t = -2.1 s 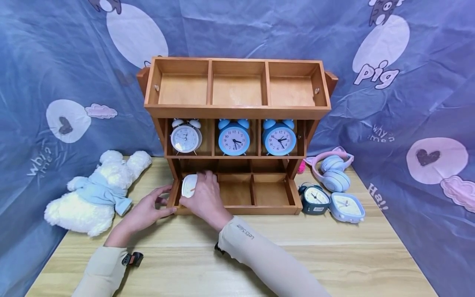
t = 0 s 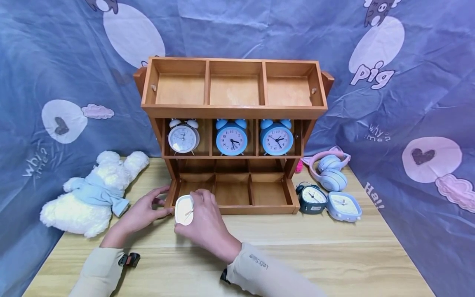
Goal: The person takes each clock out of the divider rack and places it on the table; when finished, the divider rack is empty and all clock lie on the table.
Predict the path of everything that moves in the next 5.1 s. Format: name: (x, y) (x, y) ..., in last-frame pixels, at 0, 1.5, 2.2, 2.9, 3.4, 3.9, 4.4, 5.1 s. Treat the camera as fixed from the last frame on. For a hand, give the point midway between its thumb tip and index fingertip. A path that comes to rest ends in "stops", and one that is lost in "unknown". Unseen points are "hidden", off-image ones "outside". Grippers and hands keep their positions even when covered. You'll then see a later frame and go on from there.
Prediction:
white square alarm clock: (189, 210) (187, 228) stops
right hand: (187, 212) (184, 231) (185, 232) (185, 232) (190, 229) (194, 224) (213, 201) (237, 182)

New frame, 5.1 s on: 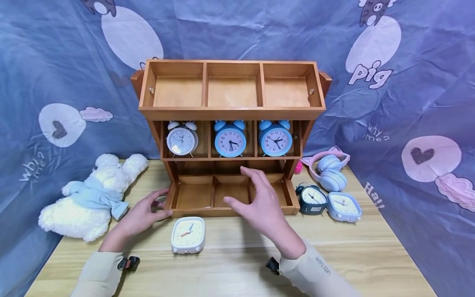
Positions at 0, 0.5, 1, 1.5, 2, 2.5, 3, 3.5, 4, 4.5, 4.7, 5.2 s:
right hand: (236, 184) (261, 165) (273, 155) (283, 146) (280, 138) (276, 136) (278, 137) (278, 136) (280, 136) (280, 136) (280, 137) (281, 143)

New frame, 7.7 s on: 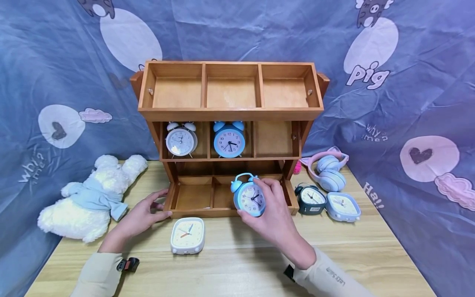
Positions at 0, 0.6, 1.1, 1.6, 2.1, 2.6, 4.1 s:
blue twin-bell alarm clock: (251, 197) (241, 217) (234, 228) (231, 234) stops
right hand: (251, 197) (240, 216) (234, 229) (230, 235) stops

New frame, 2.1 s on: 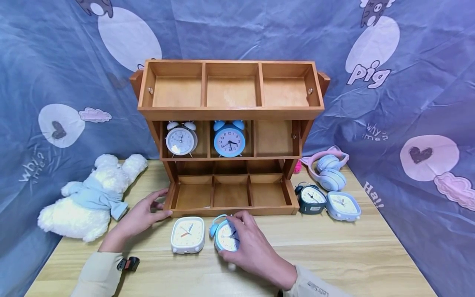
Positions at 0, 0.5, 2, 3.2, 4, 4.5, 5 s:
right hand: (228, 236) (226, 236) (227, 235) (233, 198) (235, 163) (234, 151) (234, 141)

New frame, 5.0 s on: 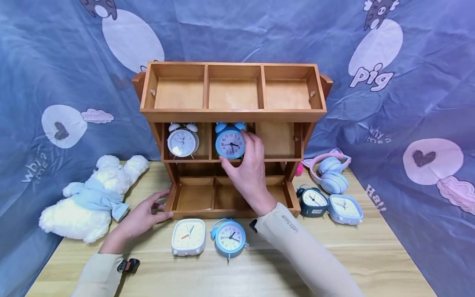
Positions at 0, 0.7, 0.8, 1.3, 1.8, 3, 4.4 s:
right hand: (235, 143) (232, 139) (231, 138) (229, 138) (229, 138) (228, 137) (232, 142)

